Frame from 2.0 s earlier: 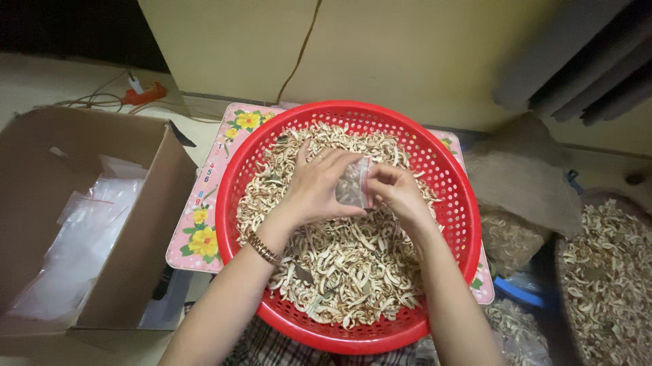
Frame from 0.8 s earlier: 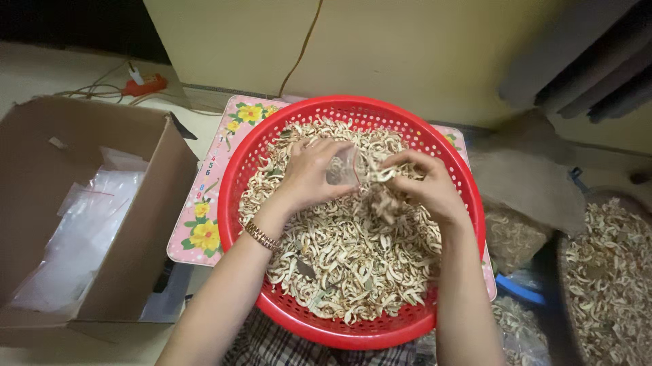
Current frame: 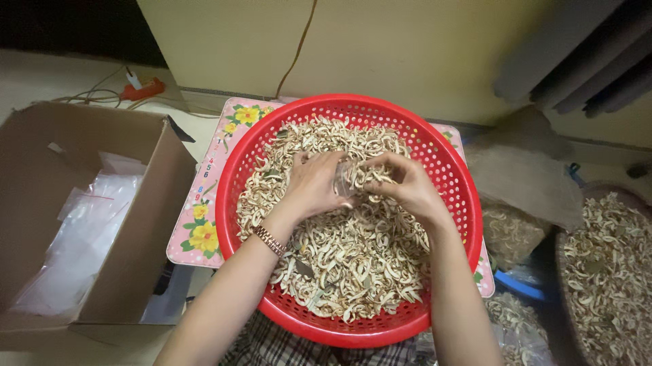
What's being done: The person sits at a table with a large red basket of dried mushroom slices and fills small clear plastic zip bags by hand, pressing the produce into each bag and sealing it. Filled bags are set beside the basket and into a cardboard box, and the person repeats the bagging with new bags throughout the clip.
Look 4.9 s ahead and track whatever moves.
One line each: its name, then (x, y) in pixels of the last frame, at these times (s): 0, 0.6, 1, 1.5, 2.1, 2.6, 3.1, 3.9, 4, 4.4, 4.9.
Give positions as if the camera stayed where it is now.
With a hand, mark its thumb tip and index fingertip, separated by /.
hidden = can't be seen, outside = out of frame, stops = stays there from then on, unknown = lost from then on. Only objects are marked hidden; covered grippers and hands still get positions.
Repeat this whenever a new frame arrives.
small clear zip bag: (345, 179) (353, 185) (332, 155) (349, 178) (341, 171) (341, 166) (323, 181) (337, 152) (340, 152) (351, 174) (349, 176)
left hand: (357, 204)/(346, 157) (367, 208)/(361, 174) (361, 172)/(338, 150) (359, 190)/(351, 165) (358, 190)/(344, 164) (364, 190)/(347, 157) (372, 207)/(377, 176) (363, 173)/(336, 131) (365, 177)/(339, 135) (364, 197)/(361, 156) (372, 202)/(352, 167)
right hand: (367, 188)/(366, 169) (345, 196)/(344, 195) (363, 232)/(356, 184) (372, 190)/(362, 167) (361, 181)/(363, 161) (362, 175)/(359, 165) (362, 196)/(356, 178) (364, 220)/(352, 190) (367, 204)/(361, 186) (377, 182)/(376, 170) (367, 184)/(368, 166)

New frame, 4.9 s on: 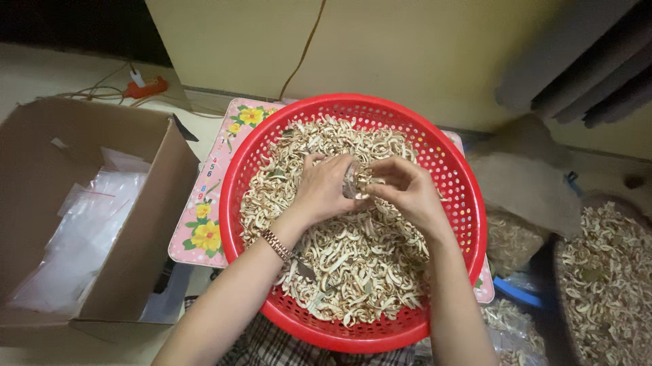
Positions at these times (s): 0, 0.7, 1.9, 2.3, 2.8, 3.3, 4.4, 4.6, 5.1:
small clear zip bag: (351, 180) hidden (353, 167) (357, 180) (345, 161) (350, 174) (348, 172) (348, 174) (341, 163)
left hand: (373, 208)/(354, 171) (363, 205)/(367, 177) (376, 188)/(354, 142) (376, 199)/(368, 151) (367, 181)/(347, 131) (368, 196)/(359, 140) (369, 197)/(351, 163) (374, 198)/(354, 162) (349, 173)/(346, 154)
right hand: (370, 189)/(371, 171) (349, 195)/(351, 193) (387, 166)/(390, 151) (356, 187)/(353, 181) (358, 219)/(355, 184) (375, 178)/(373, 170) (366, 179)/(366, 165) (361, 187)/(355, 174) (336, 190)/(336, 172)

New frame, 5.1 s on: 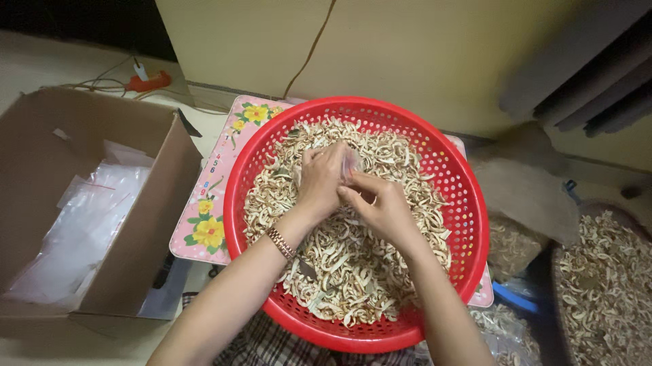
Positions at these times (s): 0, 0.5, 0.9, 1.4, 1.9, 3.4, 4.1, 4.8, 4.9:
small clear zip bag: (347, 165) (373, 147) (356, 148) (357, 155) (490, 223) hidden hidden hidden hidden
bunch of empty clear zip bags: hidden hidden hidden hidden hidden hidden (135, 219) (63, 114) (96, 101)
left hand: (354, 175)/(353, 155) (377, 175)/(334, 110) (360, 156)/(365, 150) (364, 152)/(367, 139) (312, 139)/(336, 144) (95, 140)/(100, 131) (137, 235)/(146, 169) (79, 111)/(81, 108) (103, 97)/(112, 87)
right hand: (342, 191)/(343, 173) (405, 154)/(395, 151) (382, 165)/(375, 158) (382, 166)/(374, 156) (520, 244)/(511, 241) (326, 208)/(334, 163) (317, 198)/(318, 151) (316, 201)/(326, 158) (317, 204)/(330, 163)

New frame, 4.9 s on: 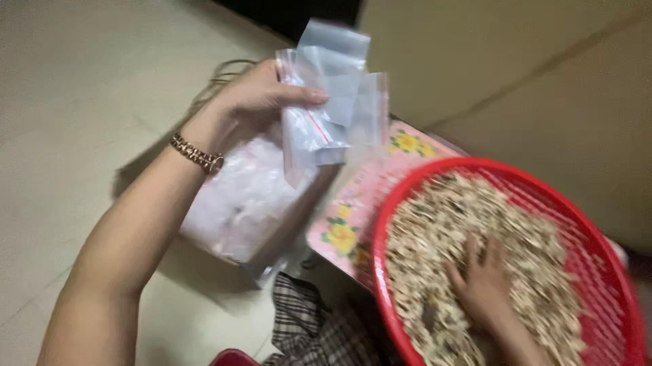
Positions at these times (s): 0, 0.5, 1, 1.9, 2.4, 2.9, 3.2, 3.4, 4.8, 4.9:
bunch of empty clear zip bags: (330, 102) (558, 281) (567, 295) (609, 307) stops
small clear zip bag: hidden hidden hidden (531, 258) (533, 272) (494, 257) (511, 278) (511, 277) (502, 266) (501, 266)
left hand: (324, 97)/(328, 89) (608, 273)/(576, 224) (525, 327)/(543, 260) (539, 301)/(575, 224) (524, 302)/(540, 230) (500, 230)/(494, 198) (501, 318)/(546, 250) (520, 316)/(547, 260) (506, 295)/(535, 252) (508, 294)/(536, 249)
right hand: (439, 256)/(469, 220) (449, 274)/(480, 239) (455, 275)/(470, 238) (565, 262)/(543, 249) (555, 275)/(550, 260) (532, 277)/(533, 278) (523, 277)/(519, 274) (525, 275)/(520, 275) (533, 284)/(538, 266) (532, 286)/(535, 268)

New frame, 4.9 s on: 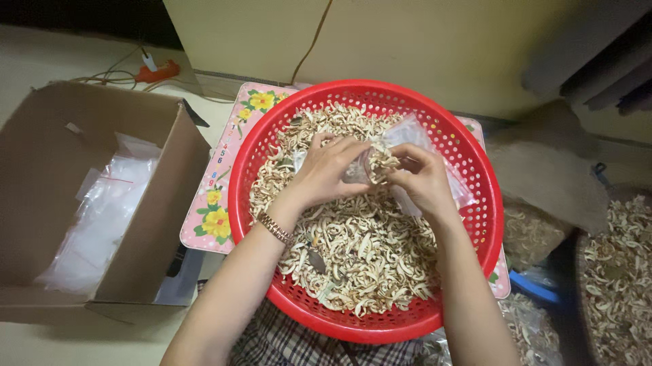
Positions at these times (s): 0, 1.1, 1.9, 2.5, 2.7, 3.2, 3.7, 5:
small clear zip bag: (354, 169) (359, 170) (365, 170) (357, 160) (372, 158) (352, 145) (351, 145) (367, 166)
left hand: (370, 191)/(374, 140) (374, 200)/(369, 152) (384, 192)/(380, 146) (378, 178)/(363, 143) (378, 185)/(377, 161) (376, 174)/(361, 124) (371, 167)/(357, 115) (383, 191)/(363, 147)
right hand: (387, 174)/(385, 157) (379, 175)/(378, 159) (387, 173)/(384, 159) (376, 162)/(367, 153) (370, 170)/(370, 189) (400, 152)/(374, 156) (367, 242)/(351, 206) (382, 156)/(395, 136)

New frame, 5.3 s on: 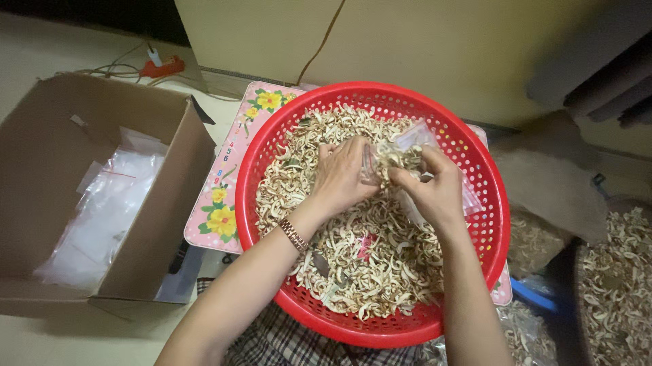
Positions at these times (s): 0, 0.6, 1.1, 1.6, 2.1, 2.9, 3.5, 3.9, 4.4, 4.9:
small clear zip bag: (369, 166) (379, 174) (373, 177) (376, 172) (379, 179) (370, 161) (363, 154) (371, 161) (360, 146) (370, 163)
left hand: (384, 189)/(372, 154) (383, 192)/(383, 156) (372, 189)/(391, 147) (386, 191)/(388, 127) (379, 196)/(402, 131) (393, 184)/(373, 147) (388, 180)/(372, 147) (386, 180)/(375, 149) (377, 165)/(356, 119) (387, 185)/(369, 153)
right hand: (394, 174)/(401, 161) (384, 179)/(389, 167) (384, 184)/(385, 173) (392, 172)/(398, 149) (383, 179)/(378, 183) (392, 169)/(397, 148) (389, 166)/(379, 156) (393, 155)/(372, 165) (369, 215)/(357, 180) (410, 157)/(419, 141)

